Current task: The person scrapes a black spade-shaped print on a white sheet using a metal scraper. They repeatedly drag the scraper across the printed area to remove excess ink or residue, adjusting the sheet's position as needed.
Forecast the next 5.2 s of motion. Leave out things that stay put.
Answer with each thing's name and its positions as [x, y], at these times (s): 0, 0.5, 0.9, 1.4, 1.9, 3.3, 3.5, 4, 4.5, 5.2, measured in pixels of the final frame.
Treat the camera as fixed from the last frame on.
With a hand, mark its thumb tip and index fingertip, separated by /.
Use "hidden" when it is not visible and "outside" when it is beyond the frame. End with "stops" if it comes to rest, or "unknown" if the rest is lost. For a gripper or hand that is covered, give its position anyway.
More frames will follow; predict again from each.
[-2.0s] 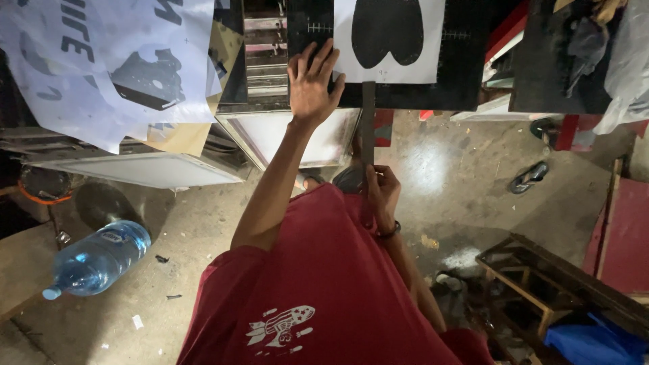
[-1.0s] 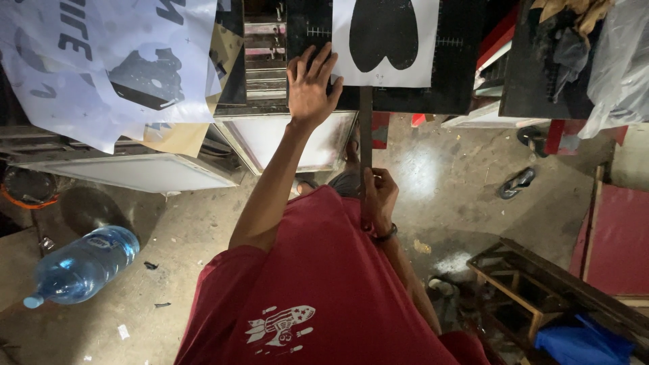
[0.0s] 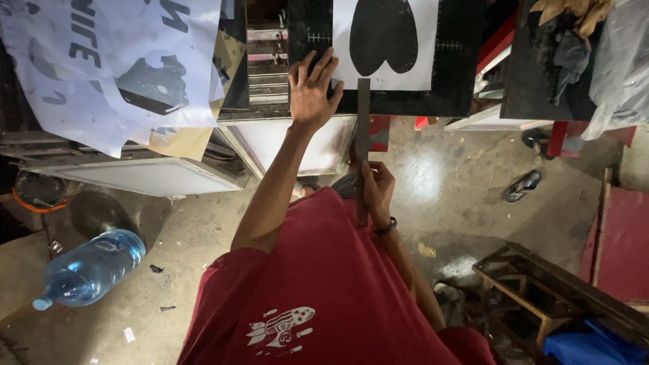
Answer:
long flat metal scraper (ruler): [363, 151] [362, 150] [362, 150] [363, 150] [362, 150] [387, 162] stops
right hand: [364, 163]/[360, 168] [363, 162]/[359, 168] [364, 162]/[359, 167] [365, 161]/[360, 167] [364, 161]/[361, 167] [387, 175]/[384, 179] stops

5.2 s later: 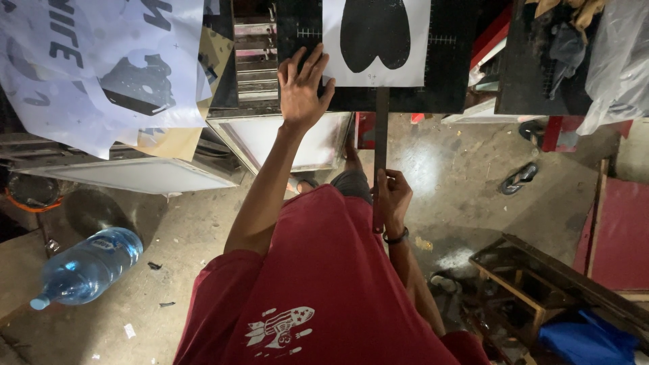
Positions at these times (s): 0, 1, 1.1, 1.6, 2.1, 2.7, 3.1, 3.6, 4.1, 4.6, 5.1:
long flat metal scraper (ruler): [381, 159] [381, 159] [381, 159] [381, 159] [381, 158] [381, 158] [382, 158] [381, 157] [381, 158] [386, 161] [406, 166]
right hand: [381, 172]/[380, 175] [381, 172]/[379, 175] [381, 171]/[380, 174] [381, 172]/[379, 175] [381, 171]/[379, 174] [381, 171]/[379, 174] [381, 171]/[379, 175] [381, 172]/[379, 174] [381, 171]/[379, 175] [387, 175]/[385, 178] [406, 179]/[402, 183]

